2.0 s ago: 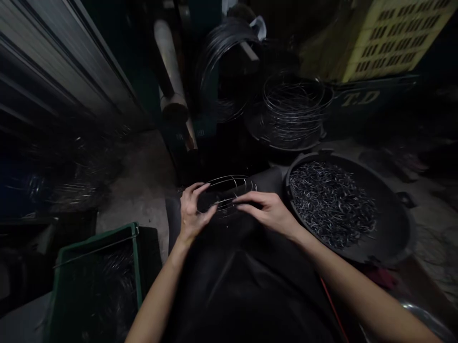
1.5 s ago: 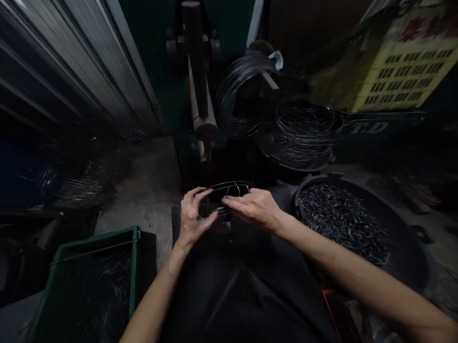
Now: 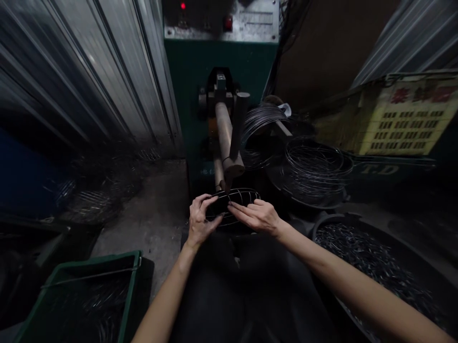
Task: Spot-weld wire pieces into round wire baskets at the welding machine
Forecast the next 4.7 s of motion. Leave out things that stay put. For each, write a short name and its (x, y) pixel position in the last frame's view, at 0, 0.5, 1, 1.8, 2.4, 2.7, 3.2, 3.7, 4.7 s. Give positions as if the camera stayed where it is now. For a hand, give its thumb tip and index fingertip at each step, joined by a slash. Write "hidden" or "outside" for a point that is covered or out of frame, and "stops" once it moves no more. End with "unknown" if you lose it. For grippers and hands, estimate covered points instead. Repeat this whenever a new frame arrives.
round wire basket: (233, 207) (231, 202) (234, 215) (243, 221) (250, 227) (245, 229) (237, 217) (232, 206) (230, 213)
short bent wire piece: hidden hidden hidden (326, 268) (263, 236) (245, 219) (234, 209) (229, 199) hidden
left hand: (220, 212)/(216, 198) (217, 213)/(214, 194) (219, 224)/(206, 204) (226, 227)/(216, 206) (234, 233)/(239, 213) (230, 235)/(235, 214) (223, 226)/(222, 206) (218, 214)/(218, 197) (213, 222)/(201, 202)
right hand: (240, 212)/(227, 210) (237, 206)/(223, 206) (336, 289)/(332, 283) (338, 269)/(332, 262) (270, 244)/(261, 238) (252, 232)/(242, 226) (241, 224)/(231, 220) (237, 213)/(225, 210) (335, 284)/(335, 282)

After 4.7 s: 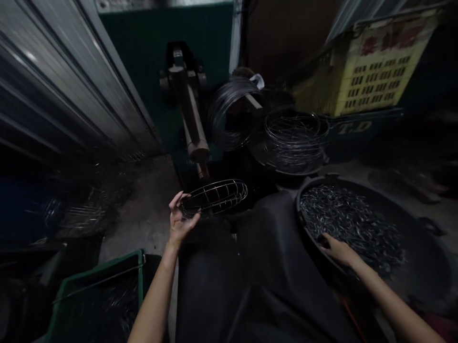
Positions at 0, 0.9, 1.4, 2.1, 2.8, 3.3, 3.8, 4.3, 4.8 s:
round wire basket: (214, 198) (228, 210) (233, 211) (229, 209) (221, 200) (218, 197) (216, 194) (214, 189) (210, 192)
short bent wire piece: hidden (270, 213) (232, 215) (223, 201) (216, 194) (212, 190) (210, 188) (209, 182) hidden
left hand: (200, 210)/(182, 193) (217, 215)/(211, 200) (222, 216)/(218, 200) (217, 215)/(213, 200) (209, 209)/(203, 194) (206, 205)/(199, 191) (206, 203)/(198, 189) (204, 197)/(196, 184) (195, 203)/(184, 182)
right hand: (318, 239)/(319, 237) (277, 219)/(271, 213) (241, 220)/(235, 214) (235, 212)/(224, 211) (224, 206)/(216, 206) (221, 201)/(213, 203) (219, 199)/(213, 199) (217, 194)/(211, 194) (233, 198)/(218, 196)

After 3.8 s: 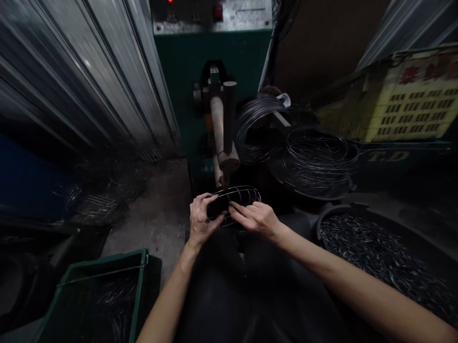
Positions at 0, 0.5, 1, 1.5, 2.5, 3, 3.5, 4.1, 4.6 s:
round wire basket: (234, 205) (232, 200) (228, 202) (238, 214) (238, 215) (245, 218) (244, 223) (237, 218) (233, 206)
short bent wire piece: hidden hidden hidden hidden (313, 279) (292, 250) (242, 215) (234, 209) (229, 200)
left hand: (222, 212)/(216, 197) (220, 206)/(215, 192) (210, 211)/(203, 188) (220, 225)/(213, 203) (224, 223)/(219, 202) (229, 227)/(233, 208) (227, 230)/(231, 209) (222, 224)/(223, 204) (218, 214)/(218, 196)
right hand: (238, 211)/(231, 210) (235, 205)/(228, 204) (252, 213)/(237, 207) (343, 288)/(338, 284) (323, 280)/(313, 276) (295, 255)/(294, 248) (247, 228)/(238, 223) (240, 221)/(234, 220) (237, 211)/(229, 210)

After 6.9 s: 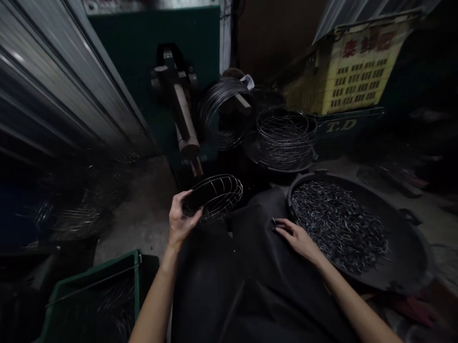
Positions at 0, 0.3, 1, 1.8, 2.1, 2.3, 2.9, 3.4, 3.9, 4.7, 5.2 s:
round wire basket: (212, 198) (213, 198) (210, 200) (207, 195) (206, 192) (206, 191) (205, 185) (208, 195) (210, 197) (220, 199) (215, 200)
short bent wire piece: (273, 221) (262, 211) (208, 192) (203, 187) (202, 185) (201, 183) hidden hidden hidden hidden hidden
short bent wire piece: hidden hidden hidden hidden hidden hidden hidden hidden hidden (219, 194) (208, 189)
left hand: (200, 206)/(191, 191) (202, 206)/(196, 191) (199, 208)/(194, 192) (198, 203)/(191, 188) (197, 201)/(190, 187) (197, 199)/(190, 184) (192, 196)/(186, 179) (195, 205)/(182, 187) (200, 207)/(189, 189) (208, 207)/(208, 188) (202, 206)/(198, 189)
right hand: (276, 227)/(270, 222) (263, 218)/(258, 211) (216, 203)/(206, 199) (212, 197)/(203, 196) (211, 196)/(203, 195) (210, 194)/(203, 193) (205, 190)/(198, 189) (306, 228)/(305, 226) (319, 229)/(318, 229) (225, 201)/(219, 197) (218, 199)/(207, 197)

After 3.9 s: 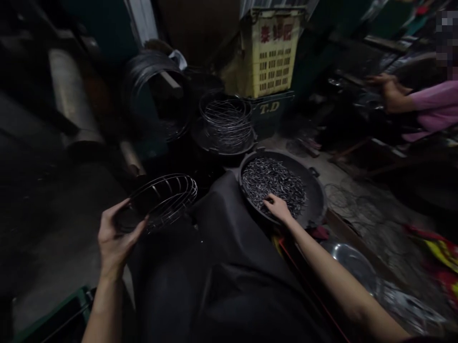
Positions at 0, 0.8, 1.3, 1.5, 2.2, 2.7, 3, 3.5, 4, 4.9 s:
round wire basket: (157, 203) (167, 203) (160, 206) (153, 206) (146, 194) (144, 194) (160, 203) (159, 205) (168, 208) (154, 202)
short bent wire piece: hidden (164, 199) (149, 196) (143, 196) (135, 188) hidden hidden hidden hidden hidden
short bent wire piece: hidden hidden hidden hidden hidden hidden hidden hidden (166, 205) (145, 195)
left hand: (147, 219)/(126, 202) (156, 216)/(150, 195) (146, 219)/(135, 199) (142, 219)/(129, 200) (135, 206)/(122, 189) (128, 216)/(102, 199) (143, 222)/(119, 206) (148, 218)/(124, 204) (156, 217)/(147, 202) (142, 215)/(128, 199)
right hand: (266, 201)/(265, 201) (171, 205)/(165, 201) (164, 205)/(150, 206) (160, 205)/(146, 207) (152, 196)/(140, 197) (201, 193)/(193, 185) (259, 208)/(258, 204) (267, 192)/(266, 192) (174, 207)/(167, 207) (158, 205)/(148, 208)

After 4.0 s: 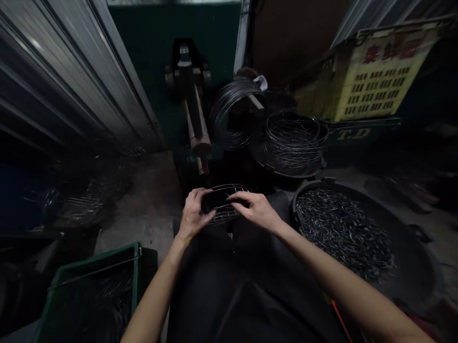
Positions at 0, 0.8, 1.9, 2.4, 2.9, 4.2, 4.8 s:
round wire basket: (225, 203) (216, 194) (208, 183) (221, 197) (220, 198) (218, 197) (213, 188)
short bent wire piece: (227, 200) (212, 187) hidden hidden hidden hidden hidden
short bent wire piece: hidden hidden hidden hidden (283, 228) (214, 189) (209, 182)
left hand: (213, 207)/(212, 192) (204, 201)/(200, 186) (196, 196)/(186, 180) (204, 207)/(194, 190) (209, 203)/(201, 186) (207, 206)/(205, 189) (203, 198)/(199, 182)
right hand: (233, 205)/(227, 203) (220, 198)/(211, 197) (273, 199)/(269, 190) (315, 242)/(314, 241) (285, 227)/(283, 227) (226, 200)/(213, 199) (221, 192)/(208, 193)

